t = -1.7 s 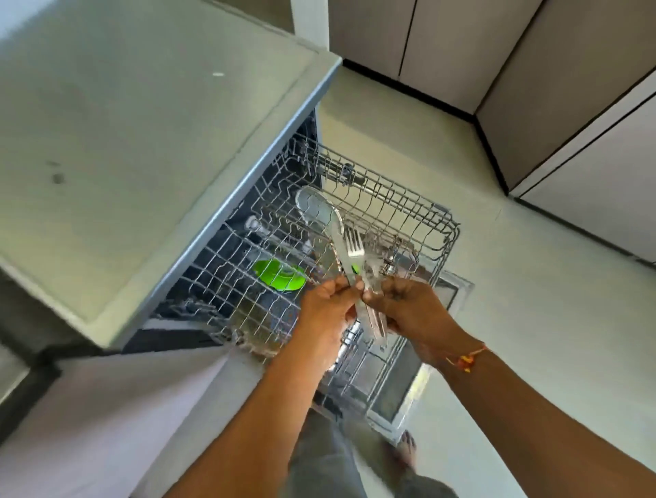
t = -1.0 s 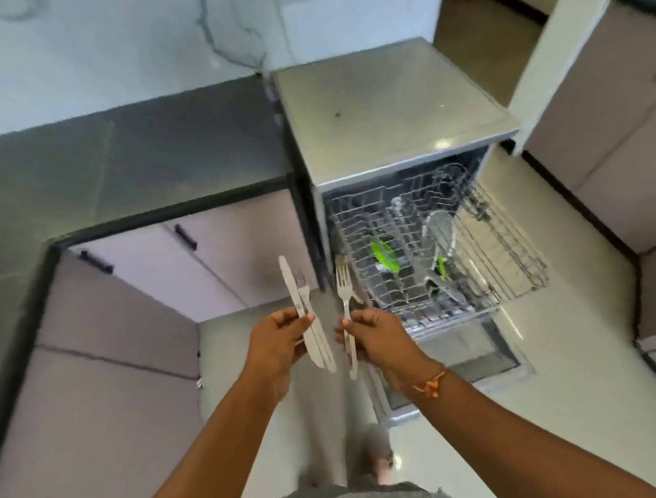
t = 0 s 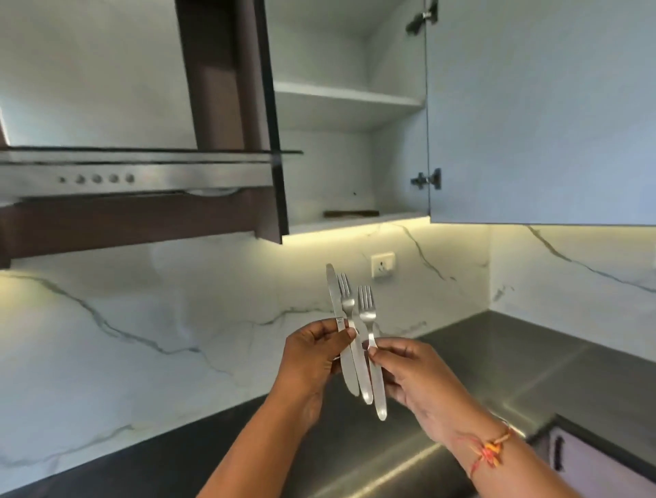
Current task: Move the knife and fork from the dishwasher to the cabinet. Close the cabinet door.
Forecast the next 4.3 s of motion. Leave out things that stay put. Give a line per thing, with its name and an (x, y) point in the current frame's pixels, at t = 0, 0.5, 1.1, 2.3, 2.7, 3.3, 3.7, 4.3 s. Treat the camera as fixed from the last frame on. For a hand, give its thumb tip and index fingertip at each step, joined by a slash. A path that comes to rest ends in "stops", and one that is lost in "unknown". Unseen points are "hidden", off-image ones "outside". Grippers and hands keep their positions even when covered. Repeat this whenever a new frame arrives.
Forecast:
steel table knife: (341, 331) (369, 247) (346, 195) (323, 206) (362, 191) (367, 213) (380, 215) hidden
steel fork: (356, 341) (381, 251) (376, 197) (342, 214) stops
steel fork: (373, 352) (391, 254) (386, 195) (344, 213) (349, 214) hidden hidden hidden
left hand: (353, 333)/(357, 330) (378, 245)/(378, 244) (355, 194)/(346, 196) (327, 202)/(324, 207) (363, 188)/(360, 188) (353, 211)/(340, 219) (356, 204)/(341, 203) (454, 274)/(445, 255)
right hand: (370, 355)/(357, 350) (385, 255)/(379, 252) (376, 200)/(378, 199) (334, 199)/(344, 202) (358, 189)/(358, 191) (362, 209)/(374, 209) (373, 199)/(382, 205) (459, 258)/(464, 249)

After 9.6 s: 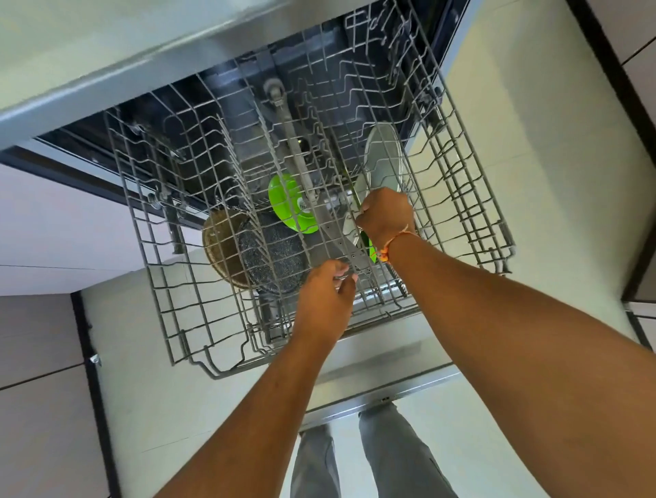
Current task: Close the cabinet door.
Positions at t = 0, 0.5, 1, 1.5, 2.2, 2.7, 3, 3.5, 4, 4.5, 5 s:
steel table knife: (343, 180) (293, 239) hidden hidden hidden hidden hidden hidden hidden hidden hidden
left hand: (353, 272)/(346, 265) (286, 285)/(303, 292) unknown
right hand: (365, 214)/(367, 210) (310, 301)/(304, 309) outside unknown

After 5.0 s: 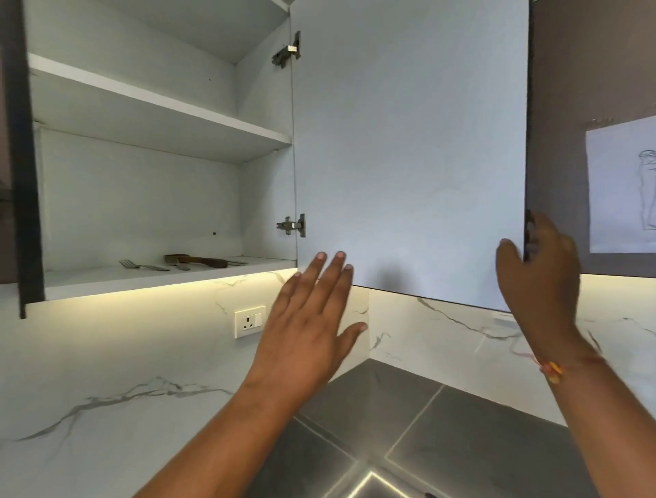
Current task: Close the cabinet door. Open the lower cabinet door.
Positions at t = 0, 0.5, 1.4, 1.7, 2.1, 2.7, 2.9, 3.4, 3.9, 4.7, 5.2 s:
brown ribbed cabinet door with white inside: (410, 144) (268, 176) (215, 158) (218, 157) (216, 160) (199, 138) (199, 138) (199, 138) hidden hidden hidden
left hand: (360, 320)/(342, 264) (277, 340)/(232, 256) (88, 327)/(54, 277) (83, 324)/(65, 269) (88, 316)/(62, 260) (108, 340)/(70, 282) (167, 372)/(134, 317) outside unknown
right hand: (508, 242)/(523, 217) (254, 281)/(278, 212) (95, 311)/(101, 258) (85, 310)/(92, 258) (82, 309)/(87, 258) (117, 321)/(121, 269) (173, 373)/(185, 323) outside unknown

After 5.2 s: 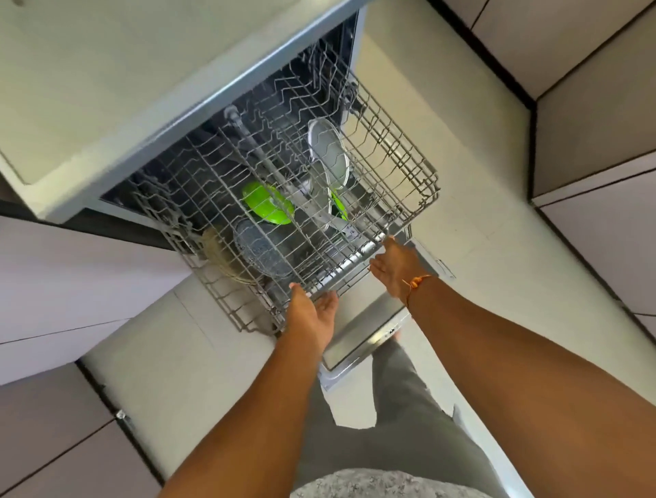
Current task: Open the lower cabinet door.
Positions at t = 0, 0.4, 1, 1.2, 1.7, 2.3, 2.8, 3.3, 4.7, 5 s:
grey wire dishwasher rack: (287, 195) (276, 162) (248, 138) (244, 140) (244, 135) (235, 138) stops
pinkish cabinet door with black handle: (82, 277) (82, 277) (82, 277) (82, 277) (82, 277) (82, 277) (82, 277) (67, 279) (130, 290) (145, 279)
left hand: (295, 280)/(314, 296) (284, 257)/(302, 255) (251, 211)/(256, 207) (237, 201)/(233, 194) (217, 184)/(214, 173) (250, 277)/(245, 273) (33, 366)/(32, 371) outside (178, 426)/(137, 422) (208, 416)/(146, 404)
right hand: (383, 238)/(378, 245) (350, 211)/(349, 208) (309, 172)/(304, 163) (298, 157)/(288, 145) (273, 143)/(269, 117) (254, 256)/(260, 243) (82, 361)/(95, 311) outside (169, 415)/(85, 429) (189, 409)/(116, 408)

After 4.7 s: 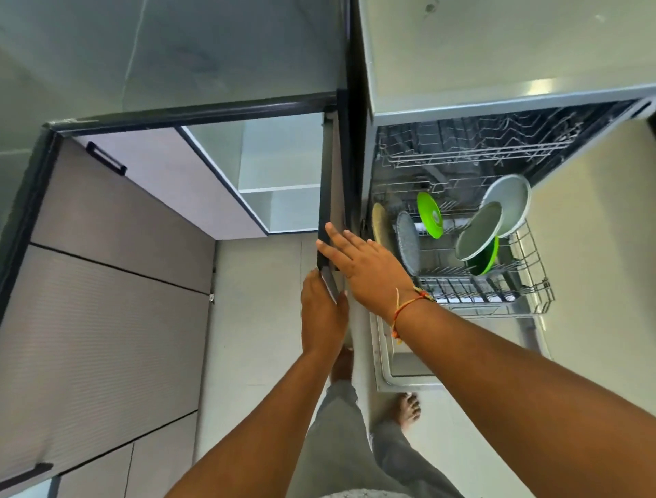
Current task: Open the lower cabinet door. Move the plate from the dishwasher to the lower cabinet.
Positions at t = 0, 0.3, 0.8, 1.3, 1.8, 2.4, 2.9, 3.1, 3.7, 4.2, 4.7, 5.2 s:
pinkish cabinet door with black handle: (332, 200) (344, 199) (347, 197) (346, 213) stops
round off-white plate: (479, 231) (479, 231) (479, 231) (479, 231) (479, 231) (490, 223) (490, 220) (487, 221) (491, 262) (423, 346) (240, 387) (204, 269)
round off-white plate: (507, 203) (507, 203) (507, 203) (507, 203) (507, 203) (507, 203) (506, 213) (510, 229) (577, 284) (478, 336) (346, 363) (276, 264)
left hand: (346, 286)/(323, 265) (361, 297)/(337, 258) (378, 322)/(363, 280) (423, 340)/(420, 299) (479, 275)/(460, 262) (494, 244)/(481, 239) (491, 234)/(488, 234) (488, 226)/(484, 227) (498, 259)/(491, 265) (421, 345)/(418, 349) (215, 413)/(213, 407) (183, 303)/(186, 294)
right hand: (354, 271)/(319, 238) (379, 272)/(345, 238) (403, 270)/(366, 232) (446, 295)/(466, 277) (532, 277)/(521, 296) (529, 214)/(531, 223) (529, 217)/(524, 224) (540, 224)/(533, 233) (567, 262)/(564, 275) (508, 336)/(526, 333) (366, 391)/(371, 382) (280, 292)/(284, 284)

